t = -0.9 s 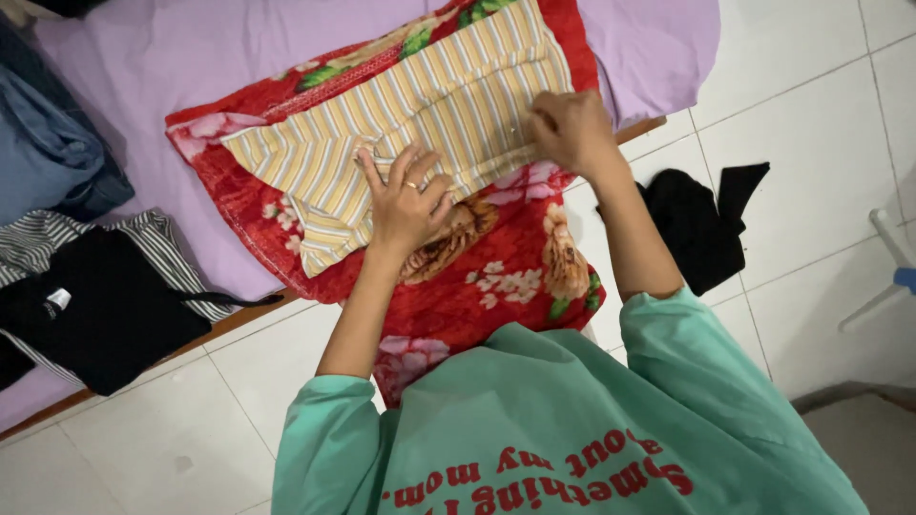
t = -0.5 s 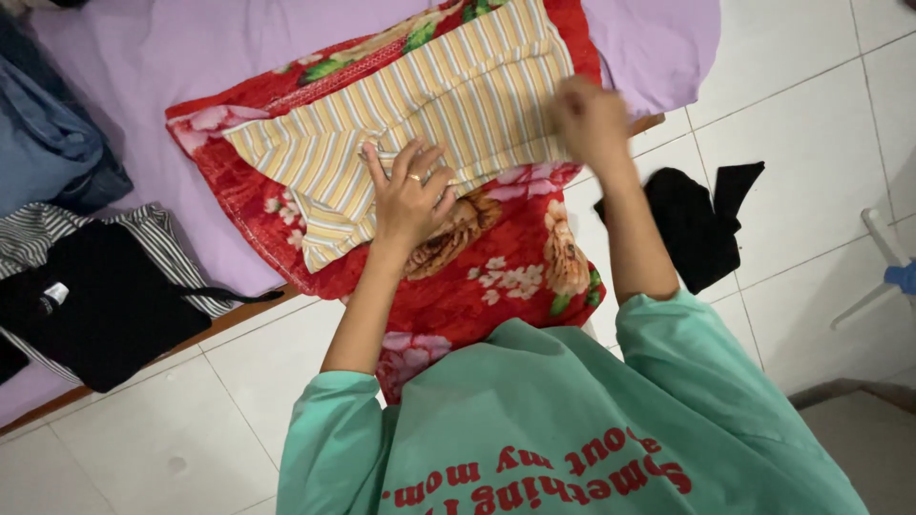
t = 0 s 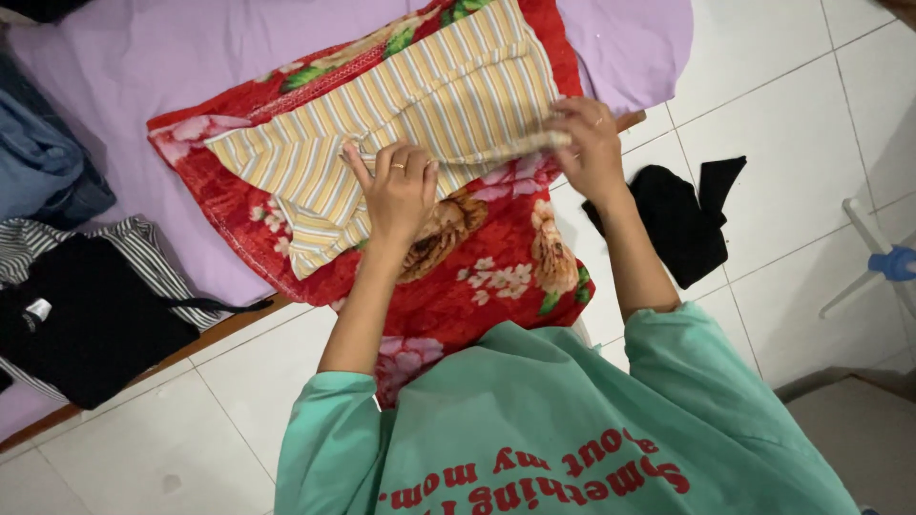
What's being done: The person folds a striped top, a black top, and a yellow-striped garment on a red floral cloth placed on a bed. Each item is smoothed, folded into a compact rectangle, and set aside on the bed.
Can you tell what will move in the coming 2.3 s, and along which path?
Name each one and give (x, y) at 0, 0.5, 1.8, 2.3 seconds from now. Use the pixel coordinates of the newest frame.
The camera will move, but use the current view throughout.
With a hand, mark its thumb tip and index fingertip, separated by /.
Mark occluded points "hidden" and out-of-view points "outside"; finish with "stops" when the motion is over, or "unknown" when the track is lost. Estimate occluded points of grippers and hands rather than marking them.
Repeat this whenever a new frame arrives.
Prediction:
yellow-striped garment: (394, 132) (389, 131) (319, 188) (308, 193)
left hand: (432, 167)/(425, 162) (504, 164)/(476, 123) (268, 203)/(236, 170) (275, 204)/(249, 180)
right hand: (546, 137)/(548, 126) (525, 109)/(549, 61) (343, 180)/(333, 127) (334, 153)/(308, 123)

